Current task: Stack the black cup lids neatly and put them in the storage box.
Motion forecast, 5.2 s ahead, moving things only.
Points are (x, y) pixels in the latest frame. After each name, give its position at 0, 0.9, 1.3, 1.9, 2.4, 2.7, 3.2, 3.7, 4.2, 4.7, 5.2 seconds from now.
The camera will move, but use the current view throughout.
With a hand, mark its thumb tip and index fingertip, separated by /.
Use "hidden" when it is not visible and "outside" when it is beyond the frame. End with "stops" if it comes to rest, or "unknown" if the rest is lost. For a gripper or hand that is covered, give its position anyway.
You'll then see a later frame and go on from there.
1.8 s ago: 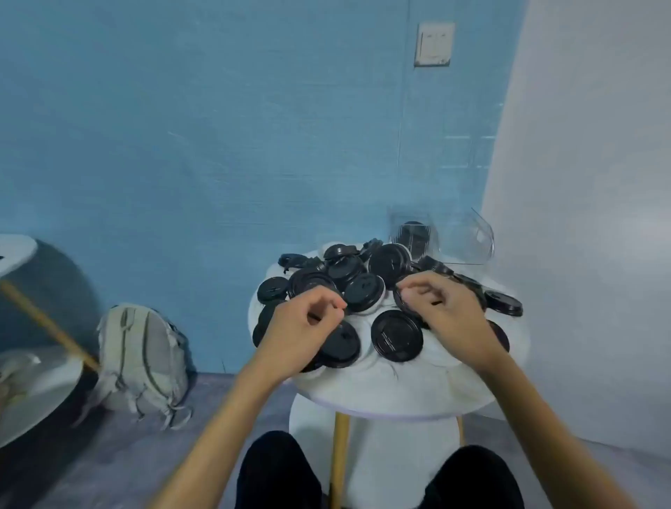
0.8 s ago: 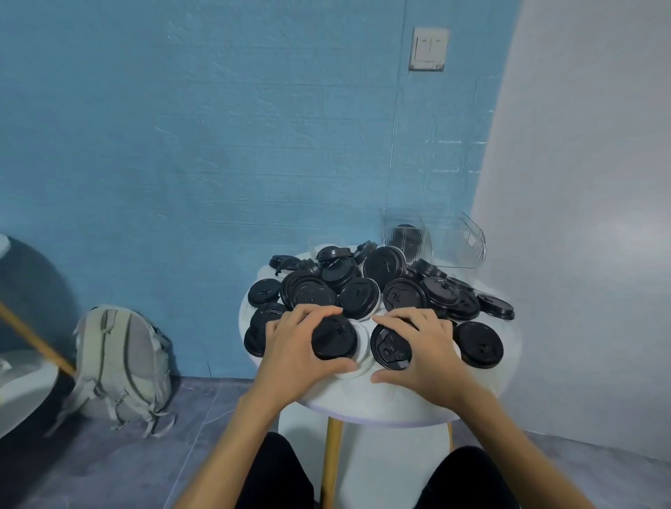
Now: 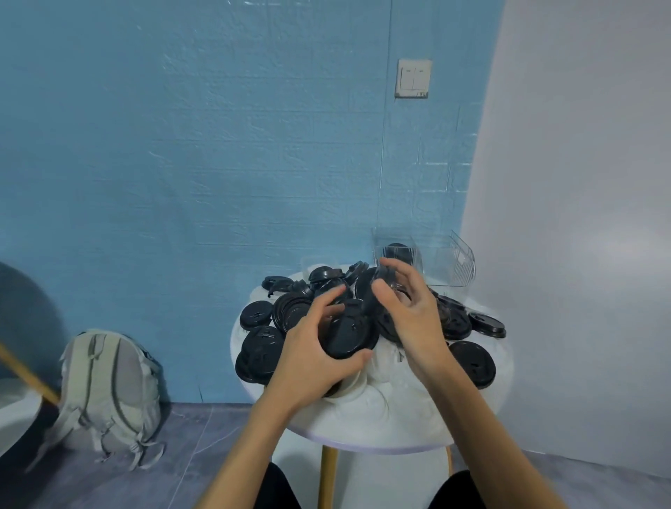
black cup lid stack: (348, 332) (343, 318) (348, 320) (350, 325) (340, 324) (333, 327) (335, 326) (342, 323) (343, 321) (351, 325) (352, 326)
black cup lid: (386, 289) (351, 318) hidden hidden hidden hidden hidden hidden hidden hidden hidden
black cup lid: (389, 324) hidden hidden hidden hidden (398, 318) (398, 320) (388, 285) (345, 313) (351, 320) (352, 321)
left hand: (370, 356)/(349, 288) (368, 318)/(339, 276) (340, 308)/(340, 288) (376, 343)/(358, 286) (365, 347)/(350, 294) (358, 348)/(343, 296) (360, 350)/(343, 295) (364, 349)/(345, 292) (369, 349)/(335, 283) (374, 357)/(346, 287) (370, 358)/(352, 292)
right hand: (370, 284)/(378, 260) (351, 326)/(350, 291) (341, 350)/(349, 290) (355, 366)/(344, 297) (364, 366)/(363, 291) (389, 338)/(406, 271) (379, 344)/(396, 299) (374, 296)/(377, 285) (350, 303)/(347, 296) (351, 311)/(350, 298) (348, 312)/(349, 294)

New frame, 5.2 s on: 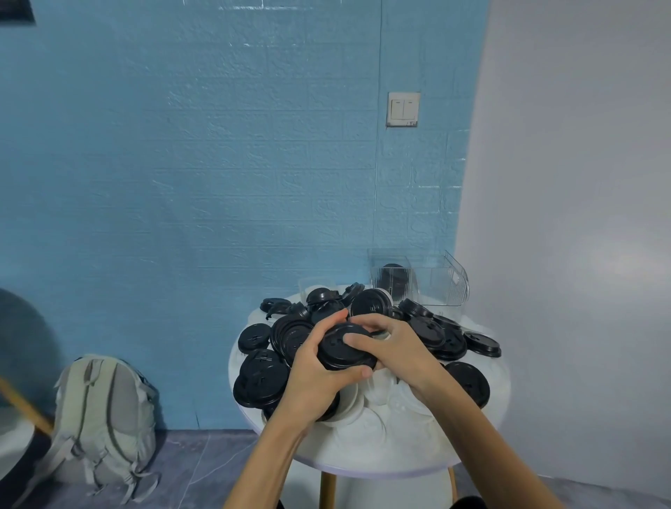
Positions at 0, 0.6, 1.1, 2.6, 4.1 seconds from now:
black cup lid stack: (347, 348) (351, 346) (355, 349) (345, 343) (373, 342)
black cup lid: (467, 385) (467, 385) (467, 385) (468, 391) (387, 332)
left hand: (365, 380)/(347, 315) (373, 379)/(346, 309) (376, 378)/(355, 312) (372, 369)/(353, 320) (396, 382)/(369, 321)
right hand: (343, 335)/(344, 317) (348, 337)/(357, 302) (355, 336)/(360, 304) (454, 416)/(458, 356) (377, 314)/(377, 310)

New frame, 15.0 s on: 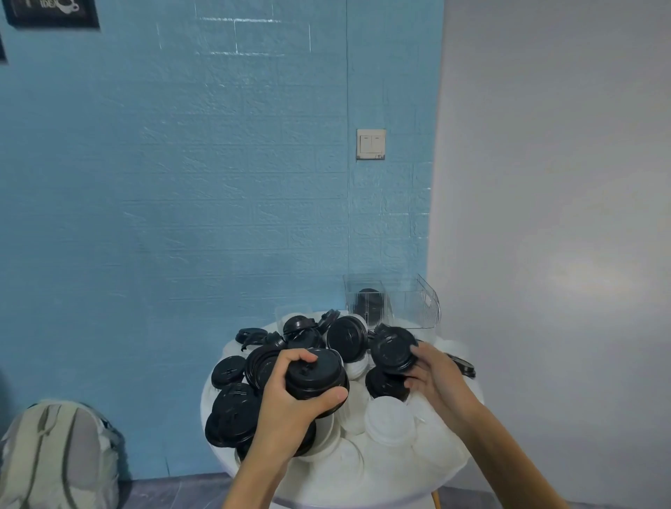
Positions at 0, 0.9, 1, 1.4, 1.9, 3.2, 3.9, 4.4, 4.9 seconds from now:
black cup lid stack: (317, 377) (333, 366) (332, 364) (336, 368) (325, 370) (324, 366) (327, 369) (334, 370) (336, 371)
black cup lid: (394, 349) (331, 357) (331, 356) hidden hidden hidden hidden hidden hidden
black cup lid: (422, 367) (422, 367) (422, 367) (422, 367) (422, 367) (422, 367) (415, 366) (395, 325) (337, 361)
left hand: (344, 400)/(321, 363) (361, 394)/(332, 334) (362, 390)/(334, 334) (363, 391)/(340, 351) (353, 389)/(329, 348) (353, 379)/(329, 348) (355, 384)/(332, 351) (363, 383)/(338, 349) (362, 389)/(333, 331)
right hand: (409, 350)/(398, 350) (332, 343)/(325, 336) (334, 345)/(324, 339) (351, 334)/(348, 337) (380, 366)/(398, 340) (399, 348)/(408, 334) (414, 386)/(410, 367) (389, 343)/(396, 313) (332, 379)/(325, 345)

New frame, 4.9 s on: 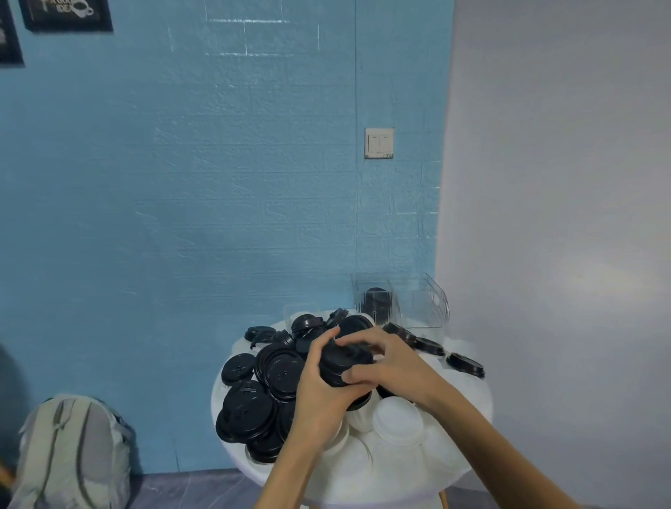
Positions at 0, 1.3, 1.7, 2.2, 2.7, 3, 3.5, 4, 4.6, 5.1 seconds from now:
black cup lid stack: (346, 369) (338, 369) (349, 366) (350, 365) (346, 356) (355, 360) (359, 346) (359, 298) (378, 211) (378, 257)
black cup lid: hidden (400, 328) (350, 355) (351, 356) (348, 348) hidden hidden hidden hidden hidden
left hand: (372, 387)/(342, 329) (368, 381)/(340, 343) (377, 385)/(338, 325) (377, 389)/(349, 338) (378, 378)/(349, 326) (367, 350)/(352, 321) (375, 344)/(360, 311) (371, 283)/(359, 266) (375, 191)/(367, 202) (374, 243)/(373, 247)
right hand: (342, 377)/(334, 343) (394, 329)/(406, 311) (340, 358)/(336, 338) (339, 367)/(338, 329) (351, 344)/(340, 320) (359, 336)/(349, 317) (363, 328)/(354, 311) (371, 273)/(362, 268) (387, 194)/(378, 202) (382, 244)/(378, 251)

